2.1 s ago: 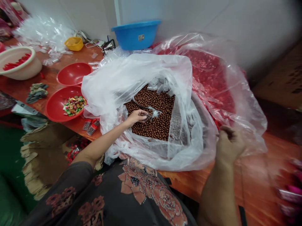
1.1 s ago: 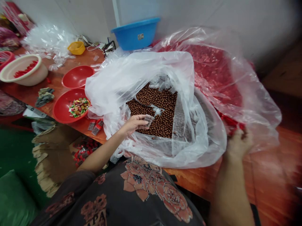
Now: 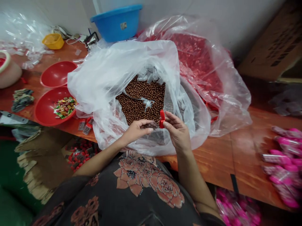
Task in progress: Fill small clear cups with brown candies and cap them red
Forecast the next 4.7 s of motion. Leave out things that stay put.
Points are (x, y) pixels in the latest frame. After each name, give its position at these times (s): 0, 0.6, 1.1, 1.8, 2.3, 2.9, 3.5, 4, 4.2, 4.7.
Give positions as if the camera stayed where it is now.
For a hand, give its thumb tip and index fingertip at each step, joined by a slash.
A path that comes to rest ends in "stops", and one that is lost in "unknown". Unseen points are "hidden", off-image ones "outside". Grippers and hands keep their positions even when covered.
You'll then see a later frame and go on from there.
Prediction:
small clear plastic cup: (153, 126) (149, 125) (150, 125) (144, 133) (142, 139) (130, 143) (103, 142) (83, 140) (92, 142) (93, 143)
red flip-top cap: (162, 119) (149, 119) (149, 118) (146, 126) (142, 133) (129, 137) (89, 130) (82, 139) (91, 141) (92, 141)
red-capped cup of brown candies: (88, 127) (88, 127) (88, 127) (88, 127) (88, 127) (88, 127) (88, 127) (86, 132) (92, 136) (98, 134)
left hand: (153, 130)/(157, 123) (153, 129)/(157, 123) (150, 120)/(153, 120) (145, 117)/(150, 124) (143, 127)/(150, 124) (127, 129)/(136, 127) (96, 129)/(90, 128) (94, 137)/(83, 131) (102, 139)/(95, 127) (99, 136)/(97, 125)
right hand: (163, 123)/(165, 113) (155, 126)/(155, 115) (149, 130)/(155, 116) (142, 138)/(145, 119) (138, 146)/(142, 131) (129, 148)/(127, 132) (135, 139)/(130, 129) (105, 143)/(96, 120) (99, 146)/(79, 123) (103, 145)/(94, 131)

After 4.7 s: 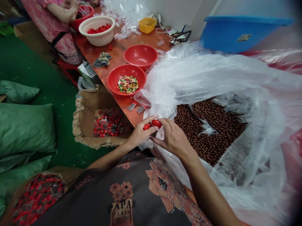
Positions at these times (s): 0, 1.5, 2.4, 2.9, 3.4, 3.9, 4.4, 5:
small clear plastic cup: (132, 107) (140, 111) hidden hidden hidden hidden hidden hidden
small clear plastic cup: hidden hidden hidden hidden hidden hidden (198, 127) (182, 133)
left hand: (157, 127)/(159, 116) (137, 109)/(137, 106) (183, 118)/(191, 118) (189, 85)/(190, 82) (241, 108)/(240, 94) (213, 122)/(223, 114) (195, 129)/(202, 121) (182, 135)/(189, 137)
right hand: (153, 136)/(157, 120) (164, 148)/(160, 141) unknown

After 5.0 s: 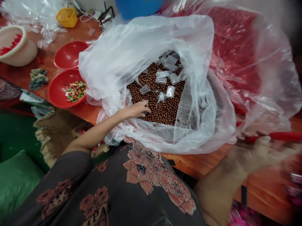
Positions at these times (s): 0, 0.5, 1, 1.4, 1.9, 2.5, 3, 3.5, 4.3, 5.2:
small clear plastic cup: (143, 114) (142, 105) (154, 113) (156, 113) (156, 107) (155, 116) (157, 119) (159, 121) (156, 122) (157, 124)
red flip-top cap: (271, 137) (195, 127) (180, 127) (175, 123) (170, 116) (169, 111) (158, 112) (158, 111) (154, 114) (155, 114)
left hand: (144, 115)/(150, 114) (140, 112)/(140, 112) (154, 116)/(152, 113) (156, 115)/(156, 111) (155, 112)/(157, 105) (155, 119)/(158, 113) (159, 122)/(161, 116) (158, 121)/(160, 115) (157, 123)/(158, 117) (156, 123)/(157, 117)
right hand: (253, 139)/(293, 133) (192, 133)/(201, 120) (181, 125)/(179, 119) (177, 120)/(177, 116) (174, 112)/(173, 109) (174, 112)/(175, 105) (158, 123)/(162, 110) (153, 125)/(164, 109) (154, 125)/(156, 112) (151, 127)/(160, 112)

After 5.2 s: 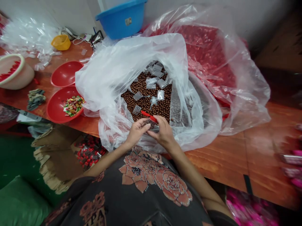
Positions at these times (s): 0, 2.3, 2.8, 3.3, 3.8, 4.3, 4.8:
small clear plastic cup: (153, 126) (124, 110) stops
red flip-top cap: (149, 117) (129, 108) stops
small clear plastic cup: (137, 110) (143, 116) (146, 112) (147, 112) (149, 111) (155, 115) (156, 122)
red flip-top cap: hidden (227, 110) (238, 122) (209, 120) (183, 115) (174, 113) (161, 118)
left hand: (152, 125)/(152, 119) (144, 117)/(144, 116) (149, 114)/(147, 111) (147, 115)/(146, 109) (150, 115)/(148, 108) (155, 120)/(155, 113) (157, 127)/(159, 120)
right hand: (148, 130)/(153, 115) (225, 115)/(229, 109) (237, 126)/(245, 119) (208, 124)/(214, 112) (183, 119)/(185, 108) (171, 115)/(172, 111) (164, 123)/(167, 121)

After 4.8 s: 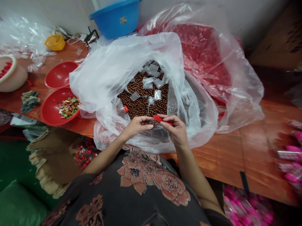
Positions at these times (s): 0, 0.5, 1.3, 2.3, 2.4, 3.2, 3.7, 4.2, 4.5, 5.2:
small clear plastic cup: (153, 122) (153, 124) (149, 123) (147, 121) (147, 121) (136, 110) (149, 120) (145, 113) (142, 111) (148, 120)
red flip-top cap: (158, 119) (156, 119) (151, 116) (148, 113) (147, 113) (143, 103) (152, 113) (150, 107) (148, 104) (151, 110)
left hand: (154, 127)/(156, 120) (153, 126)/(154, 120) (146, 111)/(151, 112) (146, 105)/(155, 108) (146, 105)/(154, 107) (133, 96)/(145, 98) (149, 106)/(157, 115) (140, 99)/(154, 104) (137, 99)/(151, 101) (149, 104)/(153, 116)
right hand: (161, 123)/(164, 121) (161, 127)/(159, 120) (146, 128)/(154, 110) (143, 126)/(146, 110) (142, 125)/(145, 109) (156, 112)/(154, 110) (152, 110)/(148, 111) (164, 105)/(162, 106) (162, 110)/(161, 106) (151, 113)/(148, 111)

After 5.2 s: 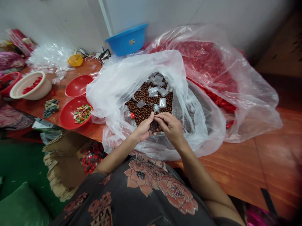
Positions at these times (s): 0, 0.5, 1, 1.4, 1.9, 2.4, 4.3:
small clear plastic cup: (154, 126) (153, 125) (156, 129) (155, 130) (150, 132) (151, 134) hidden
red flip-top cap: (157, 117) (159, 121) (159, 121) (155, 123) (151, 126) (151, 127) (130, 122)
small clear plastic cup: (141, 104) (141, 104) (141, 104) (141, 104) (141, 104) (141, 104) (158, 121)
left hand: (155, 111)/(159, 122) (152, 111)/(164, 118) (154, 112)/(165, 119) (155, 115)/(157, 127) (151, 119)/(158, 121) (156, 133)/(153, 118) (162, 125)/(156, 122)
right hand: (157, 119)/(153, 117) (168, 117)/(163, 110) (162, 126)/(161, 116) (150, 136)/(155, 118) (147, 139)/(151, 121) (149, 140)/(150, 123) (225, 114)/(223, 115)

